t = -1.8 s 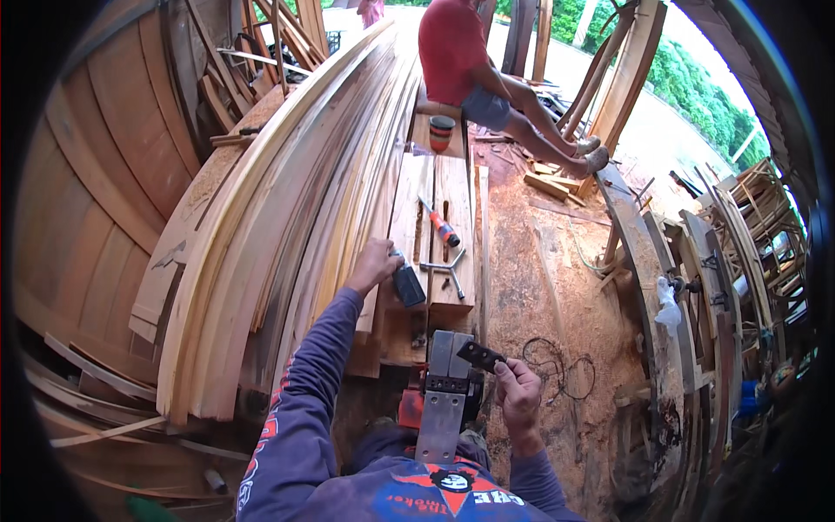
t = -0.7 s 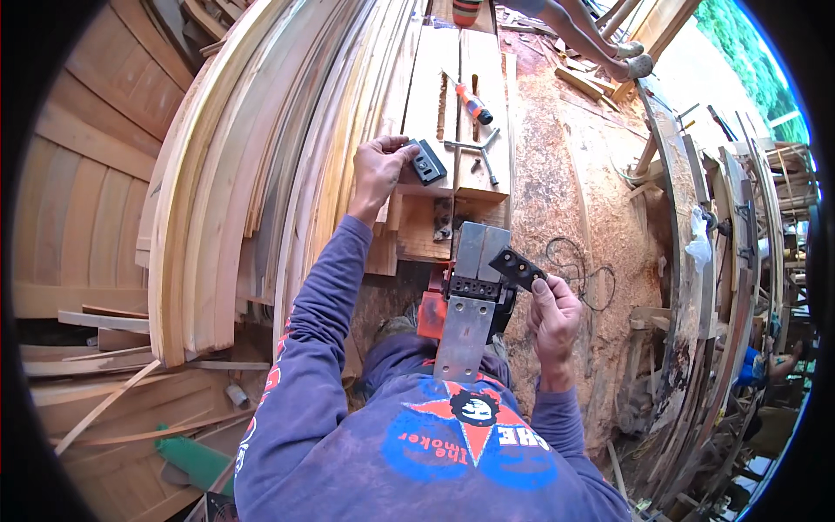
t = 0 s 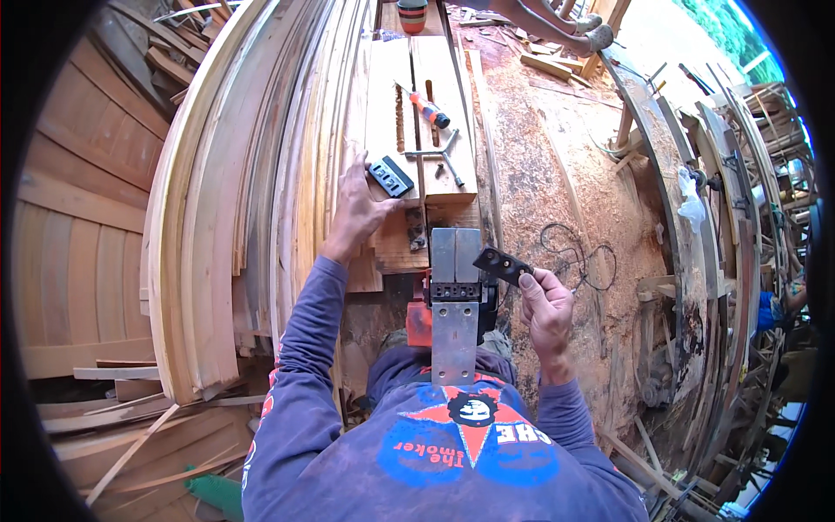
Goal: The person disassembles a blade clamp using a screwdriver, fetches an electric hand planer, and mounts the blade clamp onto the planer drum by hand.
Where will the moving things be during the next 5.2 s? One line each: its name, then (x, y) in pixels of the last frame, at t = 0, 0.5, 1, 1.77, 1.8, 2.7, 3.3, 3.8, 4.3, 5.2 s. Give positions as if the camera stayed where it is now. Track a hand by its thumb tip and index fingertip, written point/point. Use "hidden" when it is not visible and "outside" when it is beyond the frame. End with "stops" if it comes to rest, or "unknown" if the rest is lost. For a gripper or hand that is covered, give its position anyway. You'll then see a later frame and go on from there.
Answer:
black three-hole clamp plate: (504, 266) (507, 261) (501, 259) (467, 287) (468, 285) (455, 294) (455, 282) (458, 296) stops
left hand: (402, 202)/(366, 149) (397, 201)/(375, 173) (402, 205)/(385, 183) (422, 298)/(421, 290) (422, 298)/(422, 289) (433, 292)/(431, 288) (431, 284)/(428, 285) (433, 295)/(429, 297) (435, 286)/(428, 295) (436, 288)/(425, 291)
right hand: (526, 276)/(521, 275) (527, 269)/(523, 269) (524, 265)/(518, 264) (488, 290)/(485, 290) (491, 288)/(488, 288) (479, 292)/(483, 292) (480, 285)/(487, 288) (479, 295)/(488, 299) stops

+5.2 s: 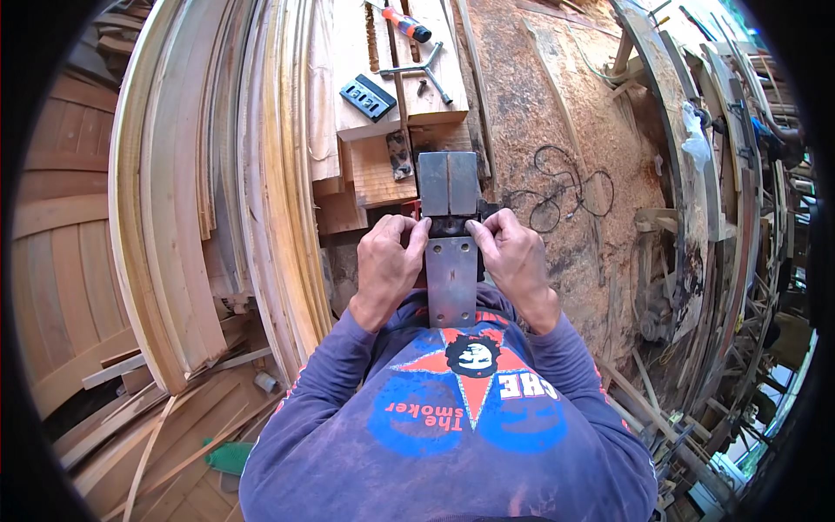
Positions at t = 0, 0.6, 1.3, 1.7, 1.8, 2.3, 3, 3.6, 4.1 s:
right hand: (474, 226)/(490, 232) (486, 215)/(499, 223) (529, 234)/(521, 220) (505, 237)/(499, 226) (496, 239)/(494, 229) (456, 236)/(458, 222) (459, 242)/(463, 220) (454, 231)/(470, 230) (459, 234)/(460, 219)

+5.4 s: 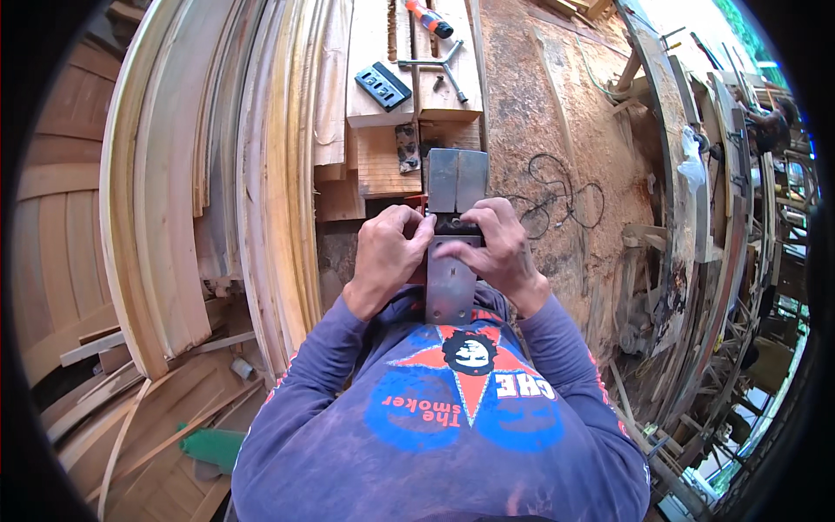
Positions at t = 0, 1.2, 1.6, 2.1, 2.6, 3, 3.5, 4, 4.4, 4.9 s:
left hand: (431, 219)/(419, 222) (417, 205)/(413, 221) (407, 199)/(403, 213) (417, 200)/(412, 209) (440, 214)/(432, 212) (452, 235)/(455, 224) (441, 222)/(457, 207) (440, 223)/(456, 207) (444, 225)/(457, 210) (453, 225)/(453, 215)
right hand: (450, 237)/(464, 220) (452, 234)/(464, 213) (453, 229)/(466, 213) (448, 233)/(465, 222) (466, 233)/(480, 218) (520, 224)/(508, 212) (492, 227)/(484, 216) (483, 225)/(478, 220) (480, 222)/(482, 215) (468, 216)/(484, 223)

